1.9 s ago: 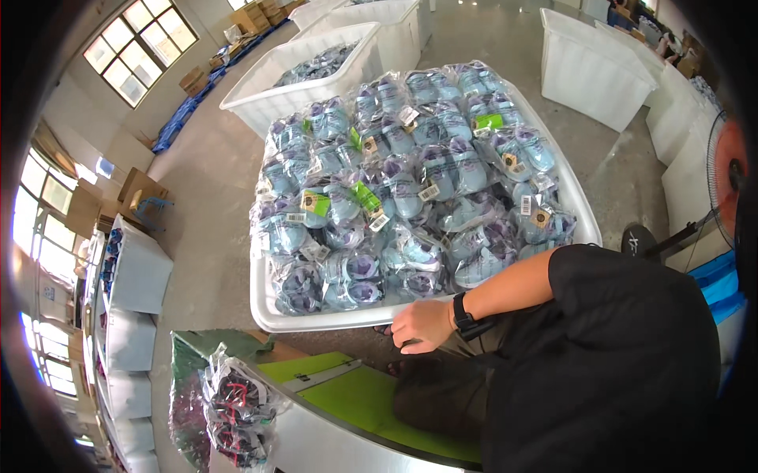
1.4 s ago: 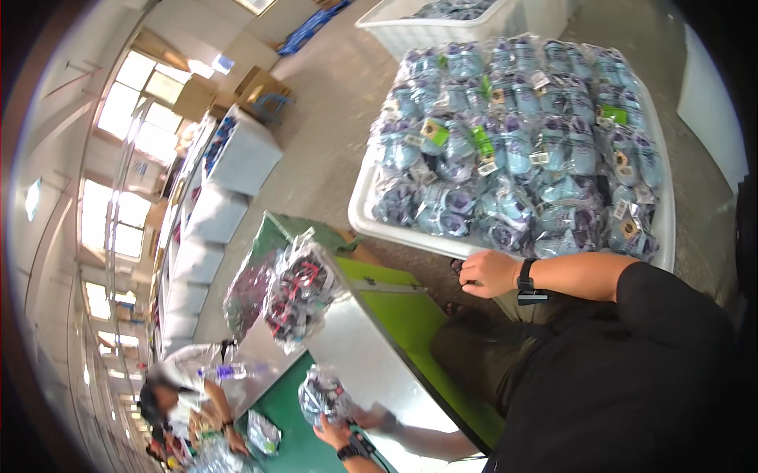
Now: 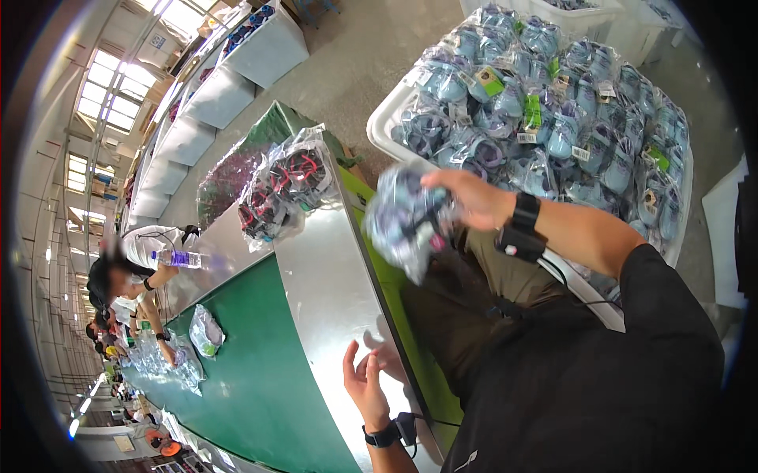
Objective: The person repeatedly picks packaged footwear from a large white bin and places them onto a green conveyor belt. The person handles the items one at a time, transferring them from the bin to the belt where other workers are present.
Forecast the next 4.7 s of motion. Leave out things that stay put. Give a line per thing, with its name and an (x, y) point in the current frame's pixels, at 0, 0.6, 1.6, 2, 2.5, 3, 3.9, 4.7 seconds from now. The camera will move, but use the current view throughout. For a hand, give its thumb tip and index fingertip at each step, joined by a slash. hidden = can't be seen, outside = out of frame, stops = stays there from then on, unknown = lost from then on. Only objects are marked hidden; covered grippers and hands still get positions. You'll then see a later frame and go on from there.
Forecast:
bagged pair of light blue and purple shoes: (409, 216) (417, 115) stops
bagged pair of light blue and purple shoes: (206, 331) (206, 331) (208, 329) (213, 336) (252, 316) (264, 285) (275, 365) (290, 358)
left hand: (372, 357)/(354, 342) (351, 385)/(344, 375) (225, 331)/(212, 336) (243, 333)/(234, 338) (255, 367)/(256, 365) (263, 271)/(250, 269) (262, 396)/(265, 393) (286, 382)/(285, 369)
right hand: (428, 180)/(417, 187) (436, 196)/(436, 176) (469, 199)/(466, 193) (467, 199)/(466, 196) (453, 205)/(452, 200) (452, 206)/(451, 202) (448, 208)/(448, 204) (436, 210)/(435, 208)

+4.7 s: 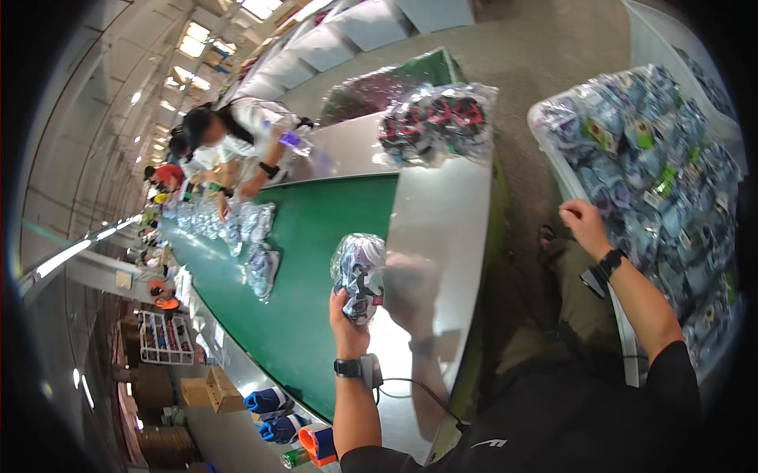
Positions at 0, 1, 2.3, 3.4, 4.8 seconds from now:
bagged pair of light blue and purple shoes: (359, 274) (515, 293) (606, 176) stops
bagged pair of light blue and purple shoes: (263, 272) (263, 272) (263, 272) (263, 272) (397, 285)
left hand: (344, 294)/(348, 282) (485, 300)/(483, 275) (450, 302)/(449, 292) (405, 287)/(412, 279) (371, 326)/(360, 315)
right hand: (561, 214)/(560, 212) (552, 280)/(536, 276) (599, 229)/(598, 221) (594, 237)/(595, 235) (590, 243)/(591, 240)

